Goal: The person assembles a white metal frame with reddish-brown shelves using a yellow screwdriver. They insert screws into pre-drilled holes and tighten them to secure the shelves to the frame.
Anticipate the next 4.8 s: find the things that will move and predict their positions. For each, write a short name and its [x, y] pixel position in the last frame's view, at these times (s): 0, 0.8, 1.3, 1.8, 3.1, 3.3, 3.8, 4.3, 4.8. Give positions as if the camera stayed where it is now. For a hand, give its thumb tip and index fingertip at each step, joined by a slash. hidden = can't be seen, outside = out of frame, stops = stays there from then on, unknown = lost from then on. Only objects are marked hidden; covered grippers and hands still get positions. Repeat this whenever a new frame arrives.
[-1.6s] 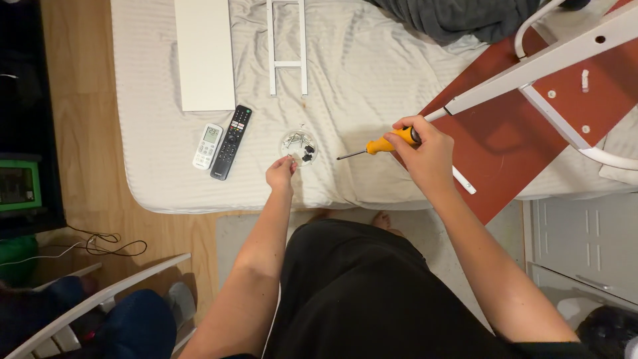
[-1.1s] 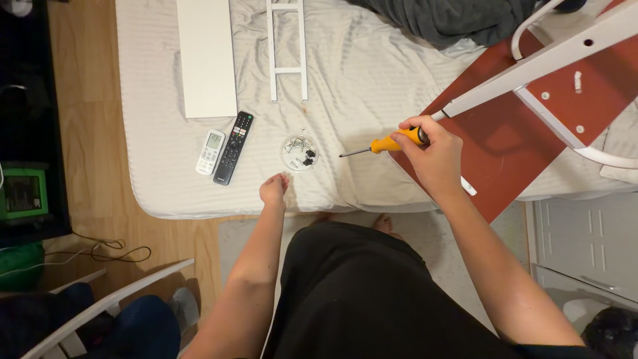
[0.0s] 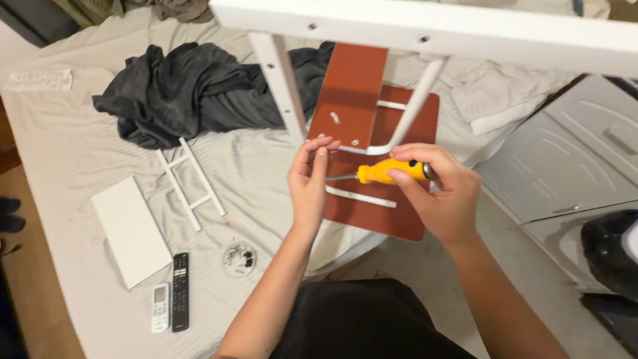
yellow screwdriver: [379, 173] [573, 65] [537, 13] outside outside outside [564, 27] [570, 35] [617, 5]
white metal frame with reddish-brown shelves: [354, 85] [408, 51] [399, 56] [390, 55] [391, 58] [391, 57] [416, 49] [421, 49] [429, 40]
left hand: [322, 149]/[330, 138] [471, 77]/[464, 92] [458, 82]/[450, 94] [421, 104]/[421, 110] [389, 119]/[383, 133] [365, 102]/[365, 121] [335, 74]/[334, 106] [334, 81]/[318, 85] [483, 45]/[483, 25]
right hand: [397, 168]/[400, 153] [596, 59]/[614, 43] [583, 39]/[607, 19] outside outside outside outside outside outside

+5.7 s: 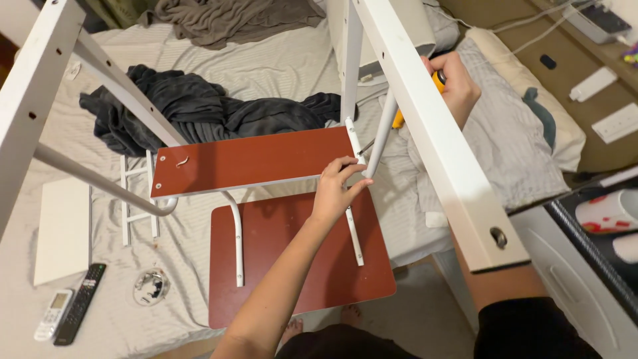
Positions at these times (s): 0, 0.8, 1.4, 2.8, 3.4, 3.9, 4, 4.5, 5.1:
yellow screwdriver: [401, 118] [363, 92] [432, 58] [412, 130] [390, 119] [384, 114] [381, 116] [380, 119] [408, 120]
white metal frame with reddish-brown shelves: [254, 162] [246, 166] [250, 160] [256, 171] [252, 174] [250, 172] [250, 172] [253, 176] [266, 167]
left hand: [373, 184]/[364, 168] [374, 158]/[370, 157] [335, 170]/[335, 160] [371, 201]/[376, 178] [369, 196]/[372, 179] [374, 198]/[372, 178] [357, 190]/[356, 182] [319, 173]/[326, 169] [340, 169]/[351, 173]
right hand: [419, 56]/[430, 73] [344, 35]/[352, 18] [415, 39]/[418, 30] [481, 72]/[467, 81] [417, 57]/[411, 59] [395, 71]/[395, 68] [397, 74]/[397, 72] [398, 77]/[398, 76] [436, 84]/[435, 75]

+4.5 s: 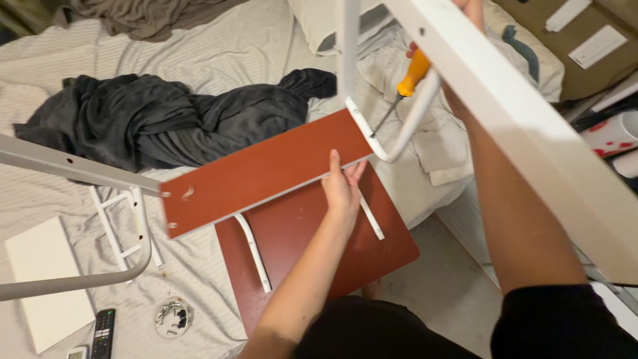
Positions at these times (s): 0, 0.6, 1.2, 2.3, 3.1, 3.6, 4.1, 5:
yellow screwdriver: [410, 82] [431, 78] [456, 91] [475, 81] [465, 79] [462, 84] [446, 84] [424, 94]
white metal frame with reddish-brown shelves: [267, 172] [278, 159] [287, 153] [308, 145] [292, 145] [293, 149] [284, 152] [272, 158]
left hand: [333, 153]/[337, 147] [352, 145]/[362, 145] [363, 141]/[371, 142] [188, 241]/[186, 233] [197, 229]/[178, 217] [192, 225]/[173, 214] [206, 227]/[167, 221] [201, 230]/[187, 213]
right hand: [428, 30]/[425, 29] [461, 32]/[458, 23] [481, 70]/[505, 45] [506, 61]/[492, 63] [501, 51]/[487, 61] [500, 66]/[485, 73] [481, 53]/[469, 66] [448, 66]/[461, 46]

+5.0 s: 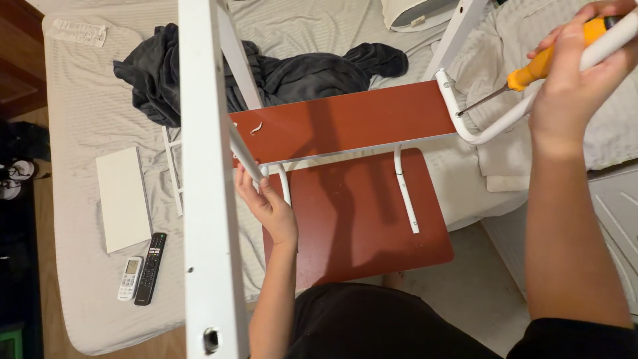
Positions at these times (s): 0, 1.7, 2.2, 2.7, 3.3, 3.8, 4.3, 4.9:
yellow screwdriver: [526, 76] hidden [507, 57] [493, 41] [516, 49] [512, 48] stops
white metal frame with reddish-brown shelves: [339, 123] [327, 124] [322, 126] stops
left hand: [263, 178]/[252, 160] [347, 135]/[354, 133] [345, 131]/[351, 125] [349, 132]/[354, 131] stops

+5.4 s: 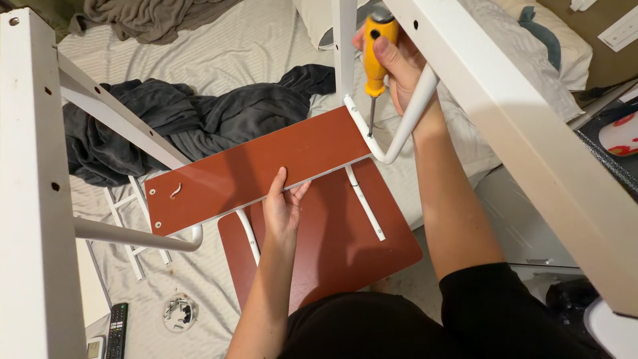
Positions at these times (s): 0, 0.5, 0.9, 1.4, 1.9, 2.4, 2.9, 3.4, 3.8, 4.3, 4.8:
right hand: [384, 41]/[371, 27] [376, 35]/[363, 19] [412, 20]/[373, 32] [404, 26]/[368, 35] [395, 29]/[379, 50] [400, 24]/[386, 51] [394, 28]/[383, 46] [396, 28]/[382, 46] [394, 32]/[384, 55] [386, 32]/[381, 50] [386, 30]/[365, 45]

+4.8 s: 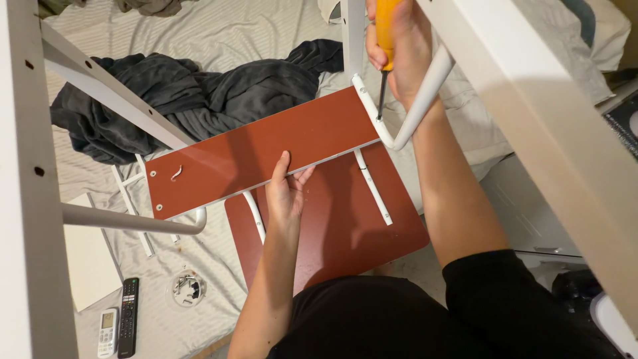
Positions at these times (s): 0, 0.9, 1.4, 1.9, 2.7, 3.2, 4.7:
yellow screwdriver: [386, 55] [385, 46] [392, 49] [394, 54] [394, 56] [397, 56] [381, 41]
right hand: [405, 1]/[380, 19] outside [419, 1]/[383, 16] outside/[386, 16] [415, 7]/[392, 11] [418, 4]/[387, 11] [367, 25]/outside

